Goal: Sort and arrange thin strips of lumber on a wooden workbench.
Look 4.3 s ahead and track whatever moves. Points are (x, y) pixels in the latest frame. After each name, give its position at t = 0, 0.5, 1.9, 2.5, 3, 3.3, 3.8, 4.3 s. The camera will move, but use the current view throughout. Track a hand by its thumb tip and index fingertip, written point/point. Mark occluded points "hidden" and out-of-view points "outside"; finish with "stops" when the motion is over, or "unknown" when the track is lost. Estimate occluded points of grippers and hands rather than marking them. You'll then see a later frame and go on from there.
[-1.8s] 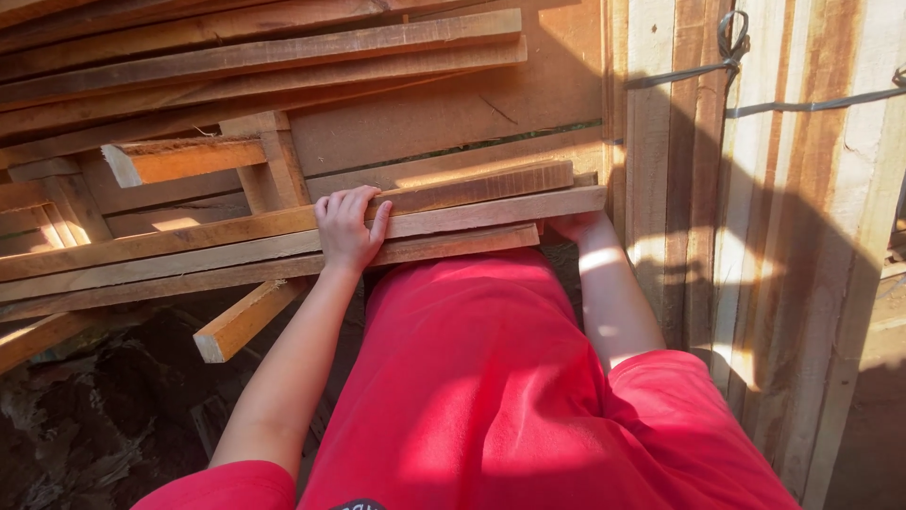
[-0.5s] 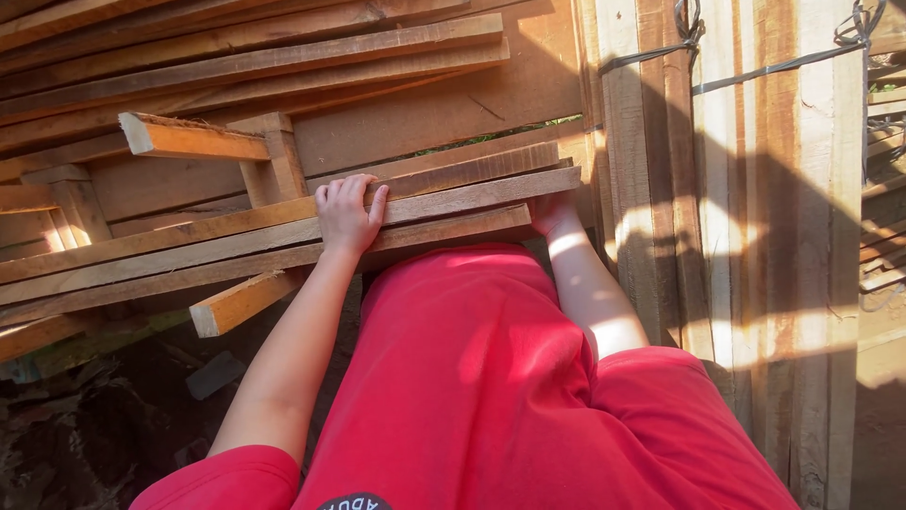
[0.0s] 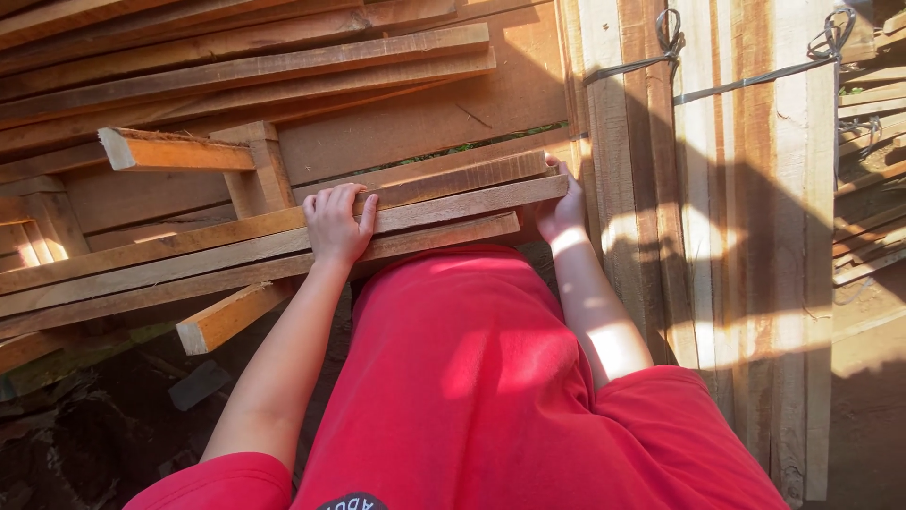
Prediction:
left hand: (375, 197)/(365, 189) (375, 198)/(364, 192) (374, 195)/(364, 189) (378, 201)/(360, 188) (381, 203)/(361, 187) (373, 192)/(353, 189) (354, 181)/(345, 196) (353, 186)/(346, 197)
right hand: (568, 159)/(551, 158) (556, 167)/(547, 160) (537, 187)/(542, 177) (566, 155)/(550, 158) (534, 136)/(518, 144) (534, 133)/(514, 143) (547, 122)/(518, 136) (516, 206)/(510, 202)

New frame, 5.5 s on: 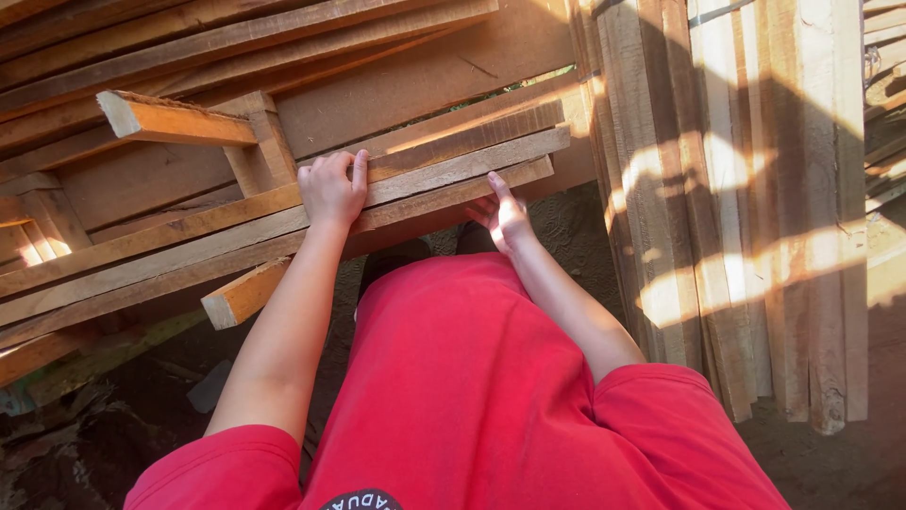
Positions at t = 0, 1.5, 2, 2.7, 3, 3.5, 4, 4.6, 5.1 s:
right hand: (489, 172)/(488, 183) (543, 156)/(549, 163) (554, 149)/(547, 154) (524, 159)/(523, 164) (588, 124)/(570, 137) (601, 74)/(552, 83) (569, 64)/(535, 82) (568, 127)/(568, 132) (511, 165)/(512, 173)

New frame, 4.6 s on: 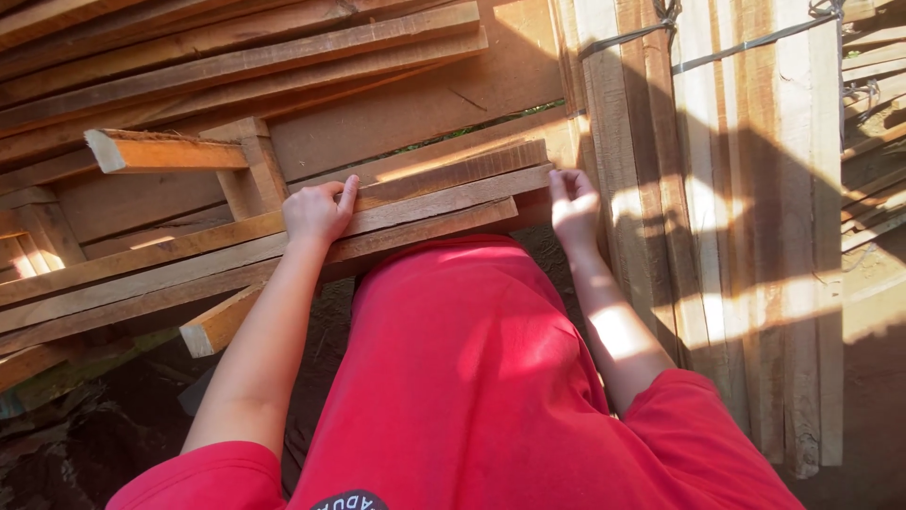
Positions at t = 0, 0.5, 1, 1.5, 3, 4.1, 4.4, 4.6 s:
right hand: (553, 172)/(553, 177) (496, 206)/(498, 212) (535, 199)/(524, 208) (548, 197)/(535, 204) (533, 125)/(519, 127) (550, 124)/(528, 128) (542, 116)/(512, 126) (541, 111)/(514, 126)

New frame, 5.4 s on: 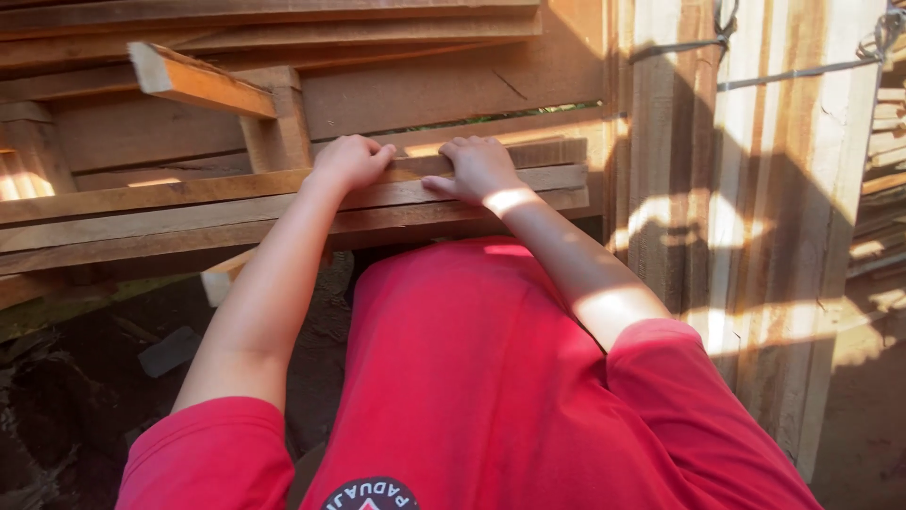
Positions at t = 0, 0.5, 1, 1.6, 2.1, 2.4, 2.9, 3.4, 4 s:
bundle of thin wooden strips: (205, 220) (150, 230) (126, 230) (119, 232) (82, 230) (63, 232) (71, 236) (50, 240) (72, 237)
left hand: (386, 151)/(382, 166) (246, 159)/(245, 161) (208, 171)/(214, 191) (183, 178)/(199, 187) (51, 193)/(70, 195) (33, 202)/(53, 201) (21, 207)/(48, 213) (65, 281)/(18, 205) (16, 270)/(31, 246)
right hand: (427, 183)/(443, 156) (315, 192)/(351, 161) (283, 191)/(316, 172) (224, 191)/(267, 174) (24, 234)/(102, 187) (28, 230)/(65, 203) (60, 226)/(102, 209) (39, 262)/(25, 201) (145, 242)/(191, 254)

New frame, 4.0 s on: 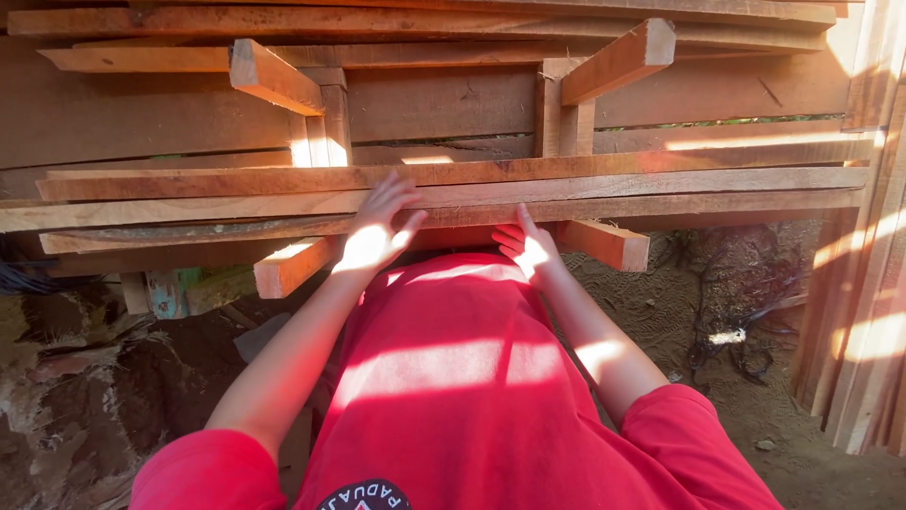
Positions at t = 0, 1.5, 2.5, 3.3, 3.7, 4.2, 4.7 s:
bundle of thin wooden strips: (446, 194) (448, 129) (442, 128) (439, 123) (412, 117) (404, 117) (426, 125)
left hand: (427, 221)/(419, 200) (363, 123)/(381, 152) (366, 123)/(383, 150) (429, 134)/(430, 139) (413, 125)/(410, 132) (407, 122)/(403, 134) (438, 157)/(433, 163)
right hand: (520, 201)/(515, 220) (496, 131)/(486, 159) (457, 163)/(447, 84) (421, 93)/(448, 96) (412, 91)/(430, 98) (404, 89)/(416, 85) (445, 168)/(456, 88)

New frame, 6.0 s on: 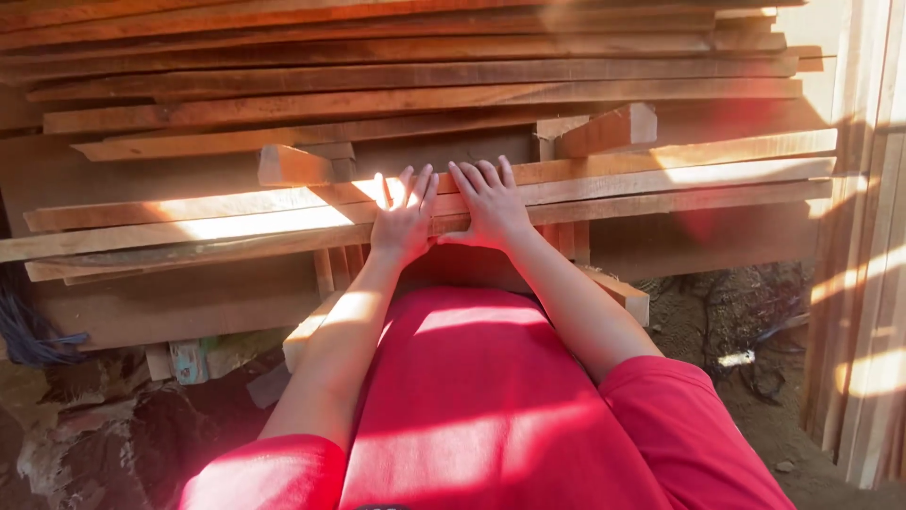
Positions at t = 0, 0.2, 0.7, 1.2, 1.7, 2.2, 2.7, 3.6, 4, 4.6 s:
bundle of thin wooden strips: (442, 203) (440, 195) (440, 191) (443, 204) (435, 203) (440, 204) (439, 201) (435, 203) (427, 200) (351, 207)
left hand: (422, 218)/(435, 170) (425, 210)/(436, 164) (430, 206)/(437, 158) (433, 236)/(441, 171) (419, 235)/(424, 184) (418, 237)/(423, 184) (413, 234)/(425, 182) (439, 255)/(425, 187) (452, 251)/(429, 180) (220, 239)/(191, 200)
right hand: (448, 232)/(451, 161) (443, 191)/(463, 174) (434, 198)/(456, 172) (457, 244)/(465, 170) (464, 241)/(464, 171) (466, 240)/(465, 171) (469, 237)/(464, 168) (468, 241)/(463, 173) (466, 238)/(464, 169) (242, 256)/(223, 213)

